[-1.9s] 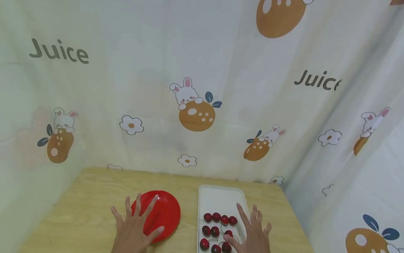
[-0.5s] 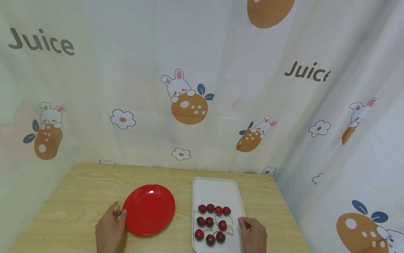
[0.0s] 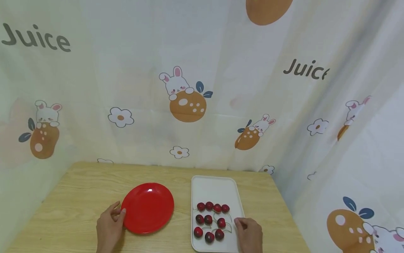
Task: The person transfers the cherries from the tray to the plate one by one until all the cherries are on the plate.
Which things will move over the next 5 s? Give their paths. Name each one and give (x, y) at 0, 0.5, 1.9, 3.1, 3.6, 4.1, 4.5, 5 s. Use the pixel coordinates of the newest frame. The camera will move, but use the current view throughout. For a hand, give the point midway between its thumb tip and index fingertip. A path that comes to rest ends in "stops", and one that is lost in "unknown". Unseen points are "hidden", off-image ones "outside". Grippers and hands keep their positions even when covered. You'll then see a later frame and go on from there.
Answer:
pair of red cherries: (220, 228) (220, 228) (220, 228) (223, 227) (223, 225) (221, 223) (220, 222) (217, 221)
right hand: (242, 216) (238, 220) (237, 220) (239, 220) (239, 218) (237, 217) (236, 216) (232, 216)

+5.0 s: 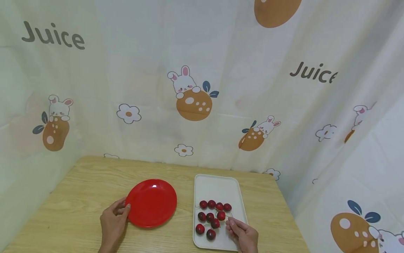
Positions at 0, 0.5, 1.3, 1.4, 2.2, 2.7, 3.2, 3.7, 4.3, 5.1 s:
pair of red cherries: (218, 219) (215, 220) (211, 218) (211, 218) (208, 217) (205, 215) (200, 215) (194, 213) (191, 212) (185, 204)
right hand: (234, 215) (231, 216) (227, 215) (227, 215) (225, 214) (221, 211) (217, 211) (211, 209) (208, 207) (202, 199)

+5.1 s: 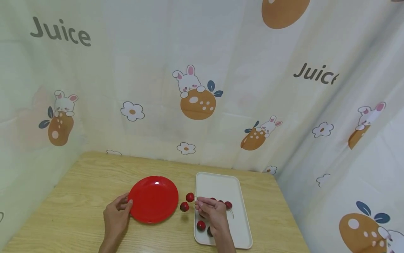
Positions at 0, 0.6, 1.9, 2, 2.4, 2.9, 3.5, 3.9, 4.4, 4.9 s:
pair of red cherries: (187, 202) (183, 200) (170, 200) (169, 199) (165, 198) (160, 197) (155, 197) (152, 197) (148, 199) (145, 198)
right hand: (205, 197) (201, 195) (188, 194) (187, 193) (183, 191) (178, 190) (173, 189) (171, 189) (166, 189) (163, 189)

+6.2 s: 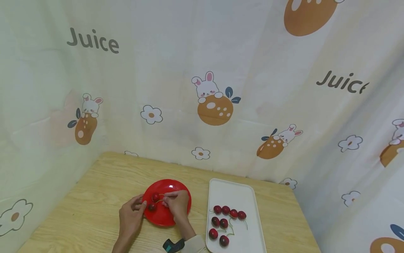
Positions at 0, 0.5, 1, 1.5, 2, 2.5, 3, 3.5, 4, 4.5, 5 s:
right hand: (172, 193) (173, 192) (175, 192) (184, 188) (199, 189) (215, 193) (234, 199) (242, 206) (244, 216) (242, 221) (242, 222)

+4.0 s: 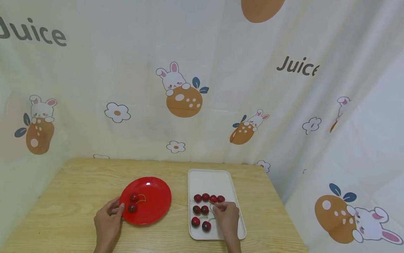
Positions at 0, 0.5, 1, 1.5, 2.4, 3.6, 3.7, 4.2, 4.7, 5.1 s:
pair of red cherries: (206, 218) (206, 218) (206, 218) (205, 219) (208, 215) (208, 212) (208, 212) (208, 208) (205, 206) (200, 206)

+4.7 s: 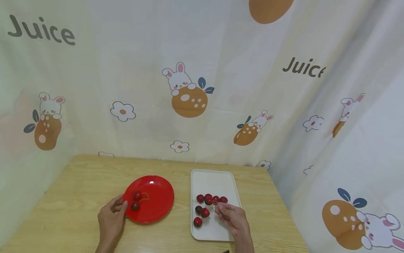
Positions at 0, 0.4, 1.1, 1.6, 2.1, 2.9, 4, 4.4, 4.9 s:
pair of red cherries: (207, 207) (203, 206) (196, 205) (189, 205) (181, 205) (167, 204) (157, 201) (155, 201) (153, 202)
right hand: (224, 201) (219, 201) (212, 200) (205, 199) (199, 199) (186, 198) (174, 193) (172, 193) (170, 192)

